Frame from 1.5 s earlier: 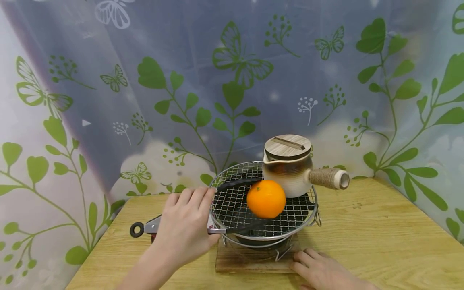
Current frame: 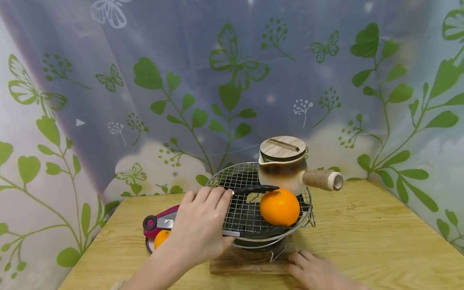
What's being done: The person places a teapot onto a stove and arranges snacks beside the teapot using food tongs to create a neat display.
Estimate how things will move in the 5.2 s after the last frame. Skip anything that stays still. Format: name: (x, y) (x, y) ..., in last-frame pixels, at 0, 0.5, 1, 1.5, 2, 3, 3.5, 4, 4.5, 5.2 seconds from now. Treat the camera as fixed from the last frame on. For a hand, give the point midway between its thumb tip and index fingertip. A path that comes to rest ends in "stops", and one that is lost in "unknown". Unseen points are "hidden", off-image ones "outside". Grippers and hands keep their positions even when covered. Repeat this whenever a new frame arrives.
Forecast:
metal tongs with black tips: (227, 233) (226, 235) (208, 235) (186, 230) (165, 231) (145, 236) (146, 249) (143, 257) (144, 263) (140, 266)
left hand: (233, 212) (233, 212) (216, 213) (195, 206) (174, 207) (150, 220) (150, 233) (148, 242) (148, 249) (145, 252)

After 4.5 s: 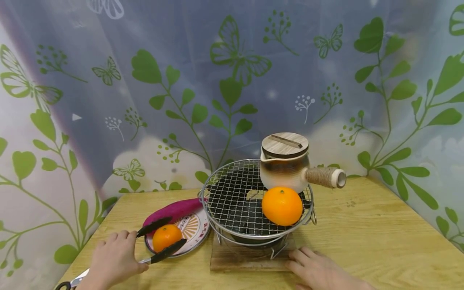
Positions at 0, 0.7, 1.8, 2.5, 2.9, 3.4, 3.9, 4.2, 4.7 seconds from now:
metal tongs with black tips: (143, 261) (140, 264) (137, 258) (136, 237) (150, 232) (162, 231) (171, 232) (176, 232) (181, 233)
orange: (167, 239) (168, 239) (169, 227) (181, 200) (201, 196) (214, 197) (222, 200) (227, 202) (231, 205)
left hand: (147, 247) (144, 250) (142, 242) (146, 217) (162, 210) (173, 209) (182, 208) (186, 209) (190, 209)

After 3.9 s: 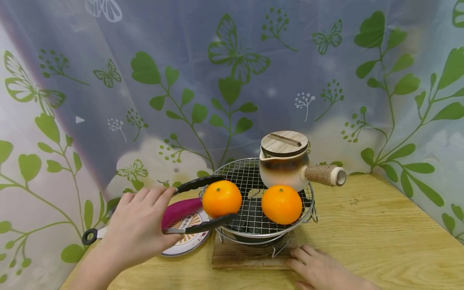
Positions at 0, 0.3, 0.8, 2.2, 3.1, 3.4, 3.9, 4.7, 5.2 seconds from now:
metal tongs with black tips: (171, 231) (176, 232) (181, 233) (190, 236) (163, 226) (151, 220) (145, 215) (149, 227) (149, 230)
orange: (222, 199) (227, 201) (231, 204) (242, 210) stops
left hand: (182, 208) (186, 208) (190, 209) (200, 213) (171, 205) (161, 199) (152, 202) (151, 217) (151, 221)

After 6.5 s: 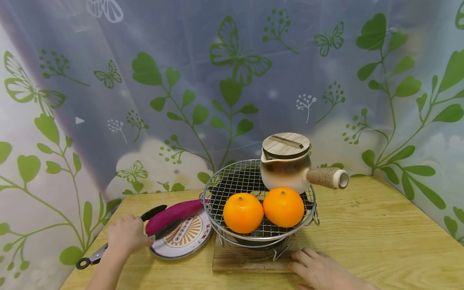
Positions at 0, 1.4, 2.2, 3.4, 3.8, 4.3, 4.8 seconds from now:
metal tongs with black tips: (150, 237) (150, 240) (151, 239) (144, 235) (143, 227) (144, 217) (147, 209)
purple sweet potato: (175, 214) (175, 214) (175, 214) (172, 203) (173, 194) (174, 184) (180, 173)
left hand: (151, 231) (152, 237) (152, 236) (147, 230) (146, 223) (145, 212) (149, 203)

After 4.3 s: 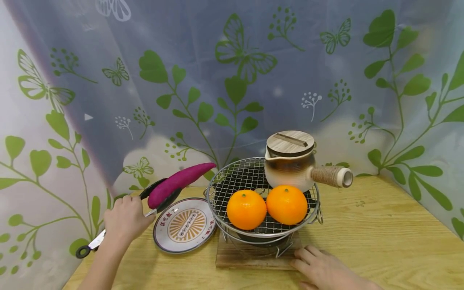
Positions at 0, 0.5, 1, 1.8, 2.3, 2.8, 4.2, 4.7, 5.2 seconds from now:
metal tongs with black tips: (149, 213) (152, 204) (161, 196) (176, 192) (190, 193) (201, 195) (213, 195) stops
purple sweet potato: (179, 180) (185, 170) (194, 161) (210, 158) (222, 160) (228, 164) (235, 168) stops
left hand: (150, 207) (154, 199) (163, 188) (176, 184) (187, 188) (196, 191) (207, 193) stops

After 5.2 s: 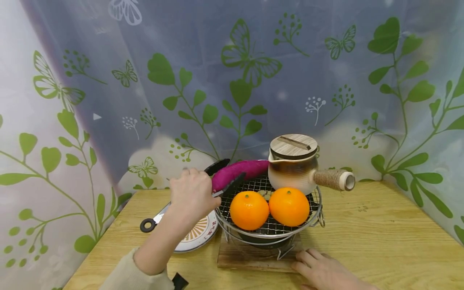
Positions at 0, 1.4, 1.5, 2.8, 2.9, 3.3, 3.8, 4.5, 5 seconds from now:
metal tongs with black tips: (216, 193) (198, 188) (195, 187) (162, 199) (160, 199) (155, 206) (150, 209) (146, 218) (145, 224)
left hand: (212, 193) (191, 185) (189, 184) (160, 197) (158, 199) (153, 205) (148, 206) (145, 216) (145, 221)

